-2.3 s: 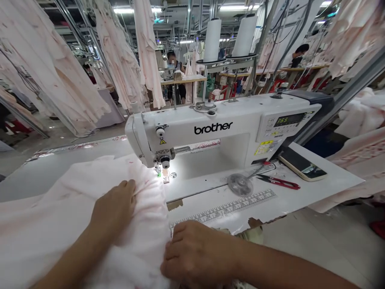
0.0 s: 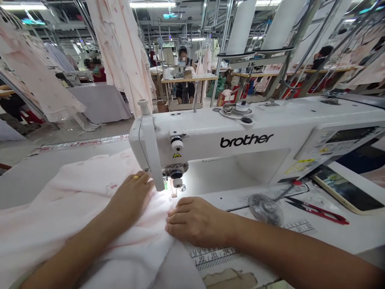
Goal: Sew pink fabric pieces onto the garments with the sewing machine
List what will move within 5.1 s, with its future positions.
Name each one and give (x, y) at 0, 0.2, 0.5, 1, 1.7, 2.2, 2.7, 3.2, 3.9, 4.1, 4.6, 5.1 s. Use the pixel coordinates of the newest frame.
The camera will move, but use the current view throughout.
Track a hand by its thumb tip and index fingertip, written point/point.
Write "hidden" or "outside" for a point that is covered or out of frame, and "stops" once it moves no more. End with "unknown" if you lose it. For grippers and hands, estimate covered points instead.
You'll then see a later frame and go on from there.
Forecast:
large pink printed garment: (90, 209) (86, 209) (82, 214) (89, 211) (93, 205) (90, 214) (91, 214) (95, 212) (84, 215) (84, 211) (80, 205) (75, 204)
left hand: (148, 189)/(148, 197) (147, 201)/(136, 215) (139, 197)/(130, 209) (152, 215)/(161, 202) (154, 191)/(150, 198) (146, 207)/(137, 223) (156, 201)/(146, 207) (161, 218)/(168, 214) (153, 215)/(169, 206) (152, 205)/(167, 202) (154, 202)/(166, 197) (144, 216)/(153, 206)
right hand: (171, 229)/(177, 233) (169, 231)/(172, 230) (169, 233)/(169, 230) unknown

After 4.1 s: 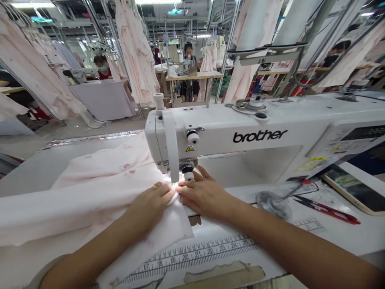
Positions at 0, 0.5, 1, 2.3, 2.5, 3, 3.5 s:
large pink printed garment: (99, 201) (96, 194) (93, 193) (97, 195) (95, 197) (101, 194) (95, 185)
left hand: (161, 199)/(175, 196) (163, 195)/(174, 192) (155, 208)/(163, 199) (166, 208)/(171, 210) (170, 207)/(174, 210) (172, 215)/(183, 209) (160, 196)/(173, 187)
right hand: (180, 199)/(179, 196) (181, 211)/(181, 206) (183, 239)/(187, 233) (186, 206)/(180, 205) (185, 214)/(184, 214) (188, 208)/(183, 206) (180, 208)/(179, 192)

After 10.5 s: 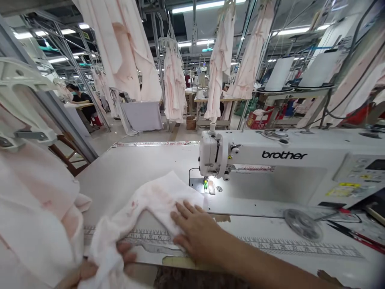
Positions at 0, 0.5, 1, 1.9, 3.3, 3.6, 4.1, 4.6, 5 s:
small pink ruffled fabric piece: (138, 209) (163, 210) (171, 197) (177, 190) (178, 188) stops
right hand: (176, 239)/(171, 215) (201, 233)/(188, 217) (213, 210)/(215, 209) (220, 195)/(219, 198) (221, 200)/(221, 202) (215, 211)/(217, 205) (215, 197)/(219, 201) (214, 203)/(215, 194) (213, 201)/(214, 190)

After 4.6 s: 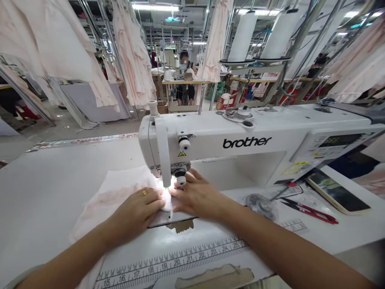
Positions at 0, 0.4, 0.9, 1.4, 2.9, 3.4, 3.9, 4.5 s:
small pink ruffled fabric piece: (117, 202) (118, 201) (116, 200) (115, 196) hidden (83, 246) (75, 260) (107, 224)
left hand: (159, 205)/(166, 207) (158, 195)/(166, 197) (159, 195)/(164, 198) (155, 207)/(170, 203) unknown
right hand: (173, 209)/(175, 196) (171, 208)/(174, 192) (172, 192)/(174, 197) (174, 210)/(173, 203) (171, 208)/(168, 205) (129, 258)/(127, 259) outside (162, 234)/(163, 229)

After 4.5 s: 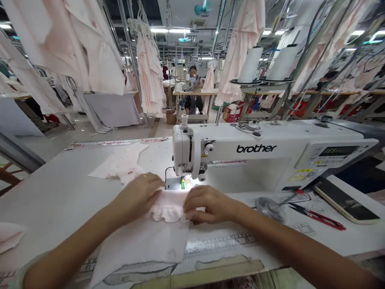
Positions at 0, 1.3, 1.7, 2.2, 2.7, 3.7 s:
small pink ruffled fabric piece: (141, 209) (145, 193) (145, 190) (144, 191) (144, 187) (146, 188)
left hand: (156, 191)/(164, 191) (178, 204)/(187, 194) (178, 201)/(186, 192) (178, 200)/(187, 192) (177, 194)/(186, 192) (173, 196)/(185, 194)
right hand: (187, 219)/(185, 217) (191, 199)/(192, 200) (192, 196)/(195, 198) (195, 196)/(191, 193) (194, 199)/(190, 194) (191, 203)/(191, 197)

